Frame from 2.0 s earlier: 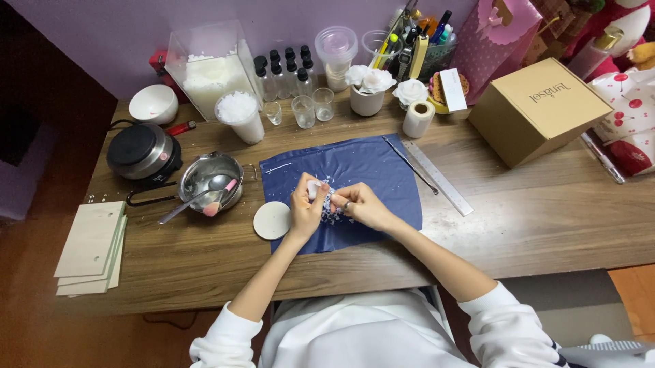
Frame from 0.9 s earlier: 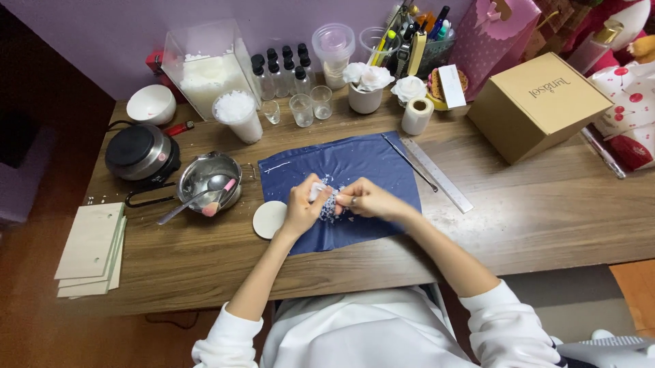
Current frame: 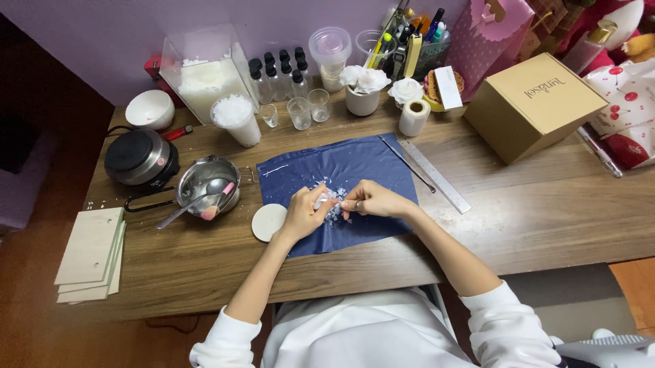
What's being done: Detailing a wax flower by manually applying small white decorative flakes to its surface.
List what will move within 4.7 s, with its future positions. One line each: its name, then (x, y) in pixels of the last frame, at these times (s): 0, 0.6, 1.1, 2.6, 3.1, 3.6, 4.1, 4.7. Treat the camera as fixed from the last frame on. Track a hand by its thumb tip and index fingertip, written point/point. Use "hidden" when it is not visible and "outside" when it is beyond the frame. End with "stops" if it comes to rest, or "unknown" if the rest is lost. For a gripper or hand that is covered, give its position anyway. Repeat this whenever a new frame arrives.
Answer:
thin metal needle tool: (353, 202) (352, 199) (353, 195) (361, 195) stops
left hand: (338, 199)/(323, 204) (336, 194)/(316, 206) (330, 184)/(317, 201) (330, 189)/(324, 188) (332, 193)/(321, 197) (336, 195)/(327, 194) (331, 190)/(320, 202) (331, 188)/(314, 204)
right hand: (342, 206)/(345, 218) (338, 203)/(342, 214) (337, 195)/(339, 206) (337, 197)/(345, 208) (338, 198)/(342, 208) (338, 199)/(346, 215) (337, 197)/(345, 210) (339, 195)/(347, 206)

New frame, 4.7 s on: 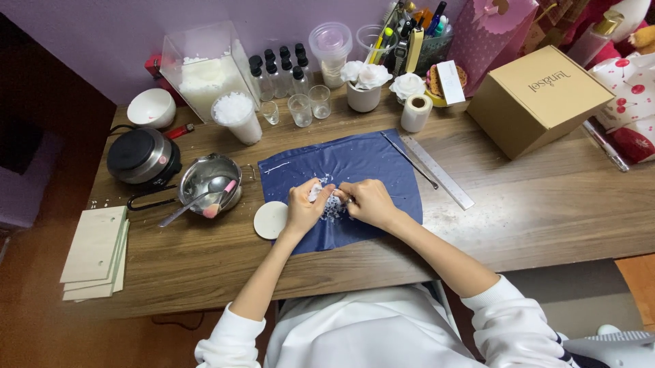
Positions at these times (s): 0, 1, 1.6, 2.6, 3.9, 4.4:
left hand: (332, 185)/(316, 202) (336, 191)/(328, 191) (333, 185)/(316, 202) (333, 185)/(322, 182) stops
right hand: (340, 192)/(349, 203) (341, 193)/(352, 205) (337, 189)/(351, 203) (342, 182)/(353, 197) (341, 184)/(348, 189) (342, 184)/(347, 187)

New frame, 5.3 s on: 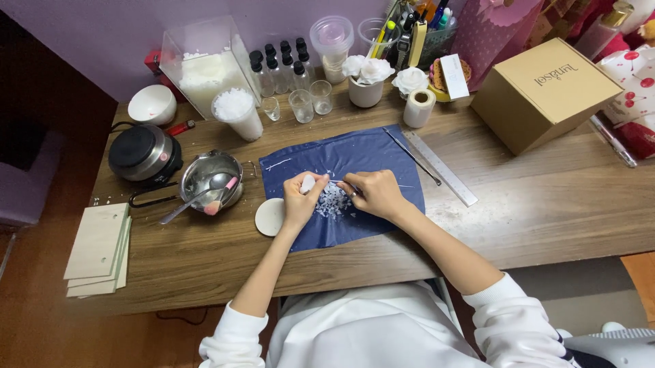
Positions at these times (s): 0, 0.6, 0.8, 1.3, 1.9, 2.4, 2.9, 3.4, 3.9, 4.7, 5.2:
small white wax flower: (308, 183) (300, 178) (316, 181) (321, 182) (320, 186) (326, 186) stops
left hand: (329, 177)/(326, 184) (318, 172)/(313, 186) (336, 185)/(329, 182) (335, 181)/(329, 182) (334, 189)/(325, 193) (337, 193)/(329, 192) (337, 194)/(321, 201) (337, 194)/(321, 200) (334, 194)/(322, 199) (335, 194)/(317, 202) (338, 195)/(318, 206)

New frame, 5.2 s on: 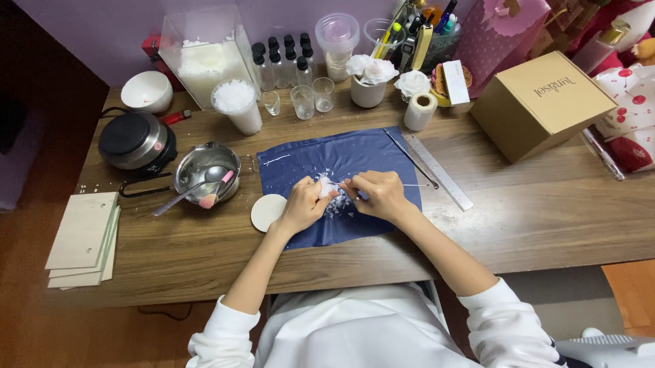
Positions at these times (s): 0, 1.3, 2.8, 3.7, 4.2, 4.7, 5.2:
small white wax flower: (325, 188) (325, 187) (318, 185) (312, 179) (307, 178) (321, 168) (321, 169)
thin metal needle tool: (379, 184) (377, 188) (358, 193) (367, 184) (375, 182) (359, 184) (356, 186)
left hand: (337, 193)/(317, 203) (337, 192)/(319, 202) (323, 186)/(329, 187) (336, 184)/(332, 177) (326, 174)/(321, 172) (326, 172)/(323, 173) (330, 175)/(328, 173)
right hand: (348, 183)/(357, 193) (346, 185)/(354, 196) (335, 191)/(343, 201) (340, 178)/(348, 181) (344, 175)/(348, 179) (343, 178)/(340, 176) (338, 181)/(333, 181)

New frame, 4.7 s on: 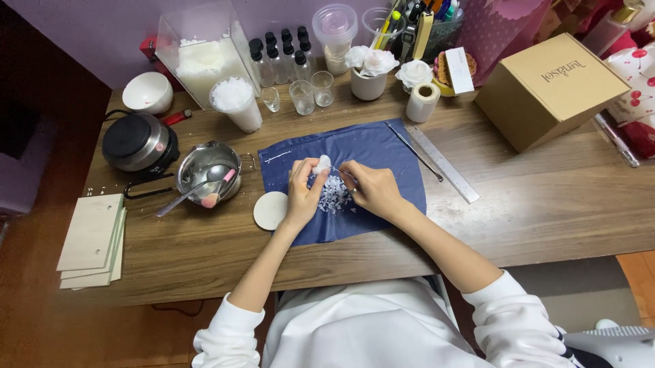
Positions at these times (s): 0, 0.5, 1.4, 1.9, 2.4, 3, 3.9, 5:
small white wax flower: (321, 165) (321, 166) (319, 169) (323, 168) (321, 173) (322, 175) (321, 177) (321, 182)
thin metal needle tool: (360, 180) (358, 183) (373, 181) (366, 178) (375, 181) stops
left hand: (326, 169)/(324, 170) (331, 172)/(329, 170) (327, 173)/(326, 169) (327, 176)/(328, 154) (341, 181)/(331, 180) (338, 179)/(324, 190) (338, 183)/(324, 184) (336, 181)/(317, 197)
right hand: (344, 175)/(340, 173) (339, 178)/(335, 178) (343, 175)/(341, 176) (342, 175)/(337, 174) (344, 179)/(343, 180) (360, 180)/(336, 171) (341, 183)/(338, 185) (342, 184)/(345, 190)

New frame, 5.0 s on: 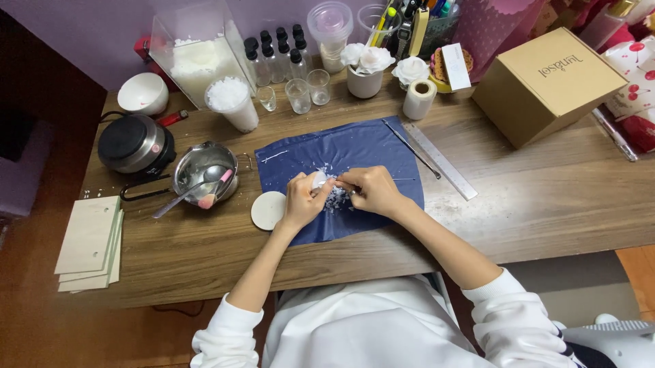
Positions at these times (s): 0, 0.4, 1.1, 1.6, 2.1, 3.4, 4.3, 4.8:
small white wax flower: (318, 181) (315, 172) (318, 176) (317, 177) (318, 178) (303, 169) (314, 172) (313, 170)
thin metal needle tool: (372, 180) (372, 177) (373, 179) (375, 179) (377, 178) (377, 173) (361, 180) (355, 184)
left hand: (334, 179)/(314, 196) (334, 178)/(318, 186) (336, 180)/(324, 186) (334, 179)/(318, 196) (338, 179)/(320, 199) (324, 167)/(323, 172) (330, 178)/(327, 177) (333, 179)/(323, 178)
right hand: (340, 183)/(343, 188) (342, 175)/(346, 184) (340, 181)/(346, 189) (353, 181)/(347, 185) (357, 184)/(340, 175) (359, 176)/(346, 171) (341, 180)/(339, 182) (338, 183)/(334, 191)

